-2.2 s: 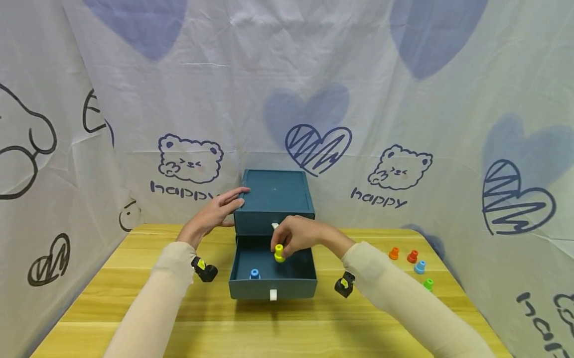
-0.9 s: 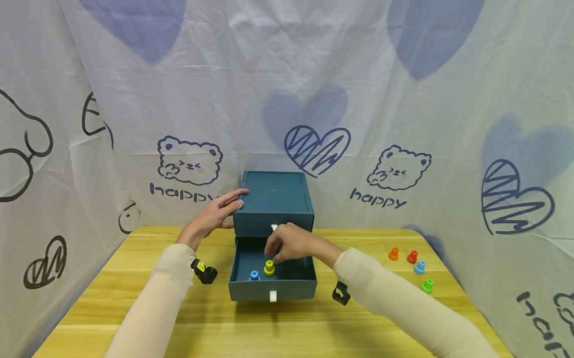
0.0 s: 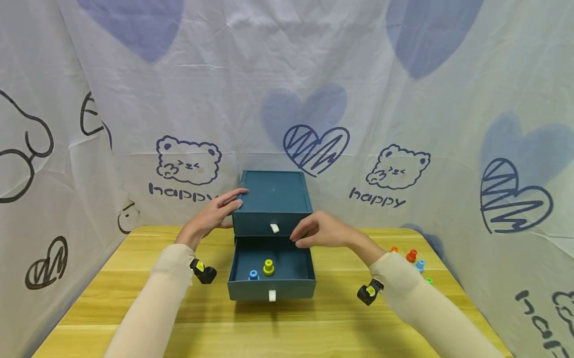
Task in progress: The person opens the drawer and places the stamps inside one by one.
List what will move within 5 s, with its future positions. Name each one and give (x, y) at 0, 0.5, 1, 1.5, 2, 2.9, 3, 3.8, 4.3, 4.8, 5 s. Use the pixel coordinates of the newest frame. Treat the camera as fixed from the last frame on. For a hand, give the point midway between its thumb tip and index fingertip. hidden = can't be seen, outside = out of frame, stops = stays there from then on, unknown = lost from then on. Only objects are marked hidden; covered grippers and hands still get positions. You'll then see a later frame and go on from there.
orange stamp: (394, 251) (394, 251) (394, 251) (394, 251) (394, 251) (394, 251) (394, 251) (385, 257) (382, 258) (379, 259) (376, 259)
right hand: (292, 239) (326, 240) (344, 240) (360, 238) (371, 238) (383, 242) (383, 242) (379, 251) (376, 254) (373, 255) (371, 255)

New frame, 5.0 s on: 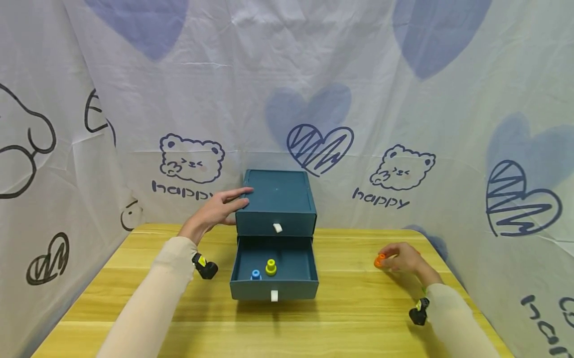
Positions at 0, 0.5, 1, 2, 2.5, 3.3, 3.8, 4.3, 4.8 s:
orange stamp: (379, 261) (365, 259) (352, 255) (326, 247) (311, 249) (295, 253) (284, 263) stops
right hand: (374, 256) (361, 254) (349, 251) (325, 244) (311, 245) (293, 249) (287, 249) (294, 244) (314, 241)

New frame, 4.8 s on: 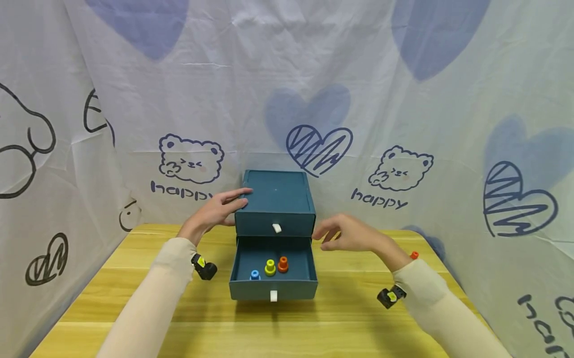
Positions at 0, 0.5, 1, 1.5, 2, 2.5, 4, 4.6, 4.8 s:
green stamp: (429, 286) (429, 286) (429, 286) (429, 286) (429, 286) (427, 286) (374, 268) (346, 255) (342, 253)
right hand: (314, 241) (344, 243) (372, 250) (397, 261) (416, 271) (417, 278) (367, 263) (341, 252) (336, 250)

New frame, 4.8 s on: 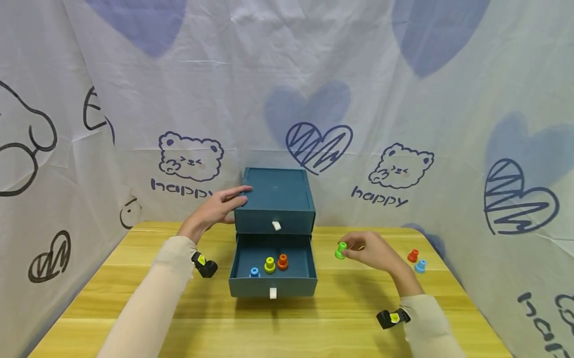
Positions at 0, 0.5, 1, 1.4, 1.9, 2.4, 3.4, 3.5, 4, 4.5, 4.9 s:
green stamp: (341, 251) (327, 244) (312, 245) (304, 249) (302, 254) (294, 266) stops
right hand: (336, 248) (322, 241) (308, 242) (300, 247) (298, 252) (298, 253) (296, 255) (295, 257) (287, 271) (279, 290) (272, 296)

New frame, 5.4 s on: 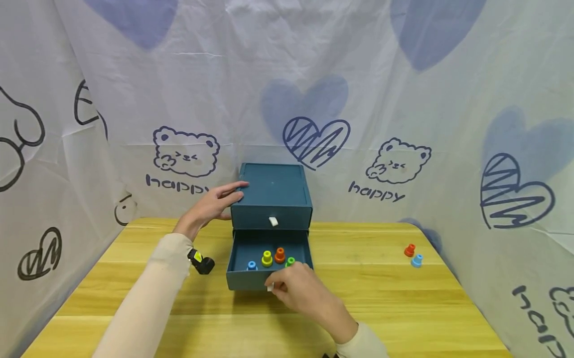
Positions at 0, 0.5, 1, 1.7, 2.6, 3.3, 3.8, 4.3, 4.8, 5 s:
teal drawer with white pull tab: (270, 265) (270, 262) (271, 256) (270, 248) (270, 242) stops
right hand: (268, 285) (267, 280) (268, 269) (267, 254) (268, 242) (276, 247) (270, 257) stops

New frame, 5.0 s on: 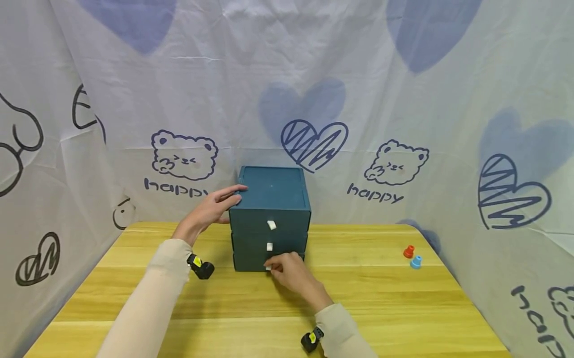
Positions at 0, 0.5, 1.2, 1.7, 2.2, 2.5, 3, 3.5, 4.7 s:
teal drawer with white pull tab: (269, 263) (269, 265) (270, 270) (272, 271) (271, 275) (271, 276) (271, 278) stops
right hand: (267, 263) (268, 266) (268, 275) (271, 276) (269, 283) (269, 285) (269, 290) (267, 295) (267, 298)

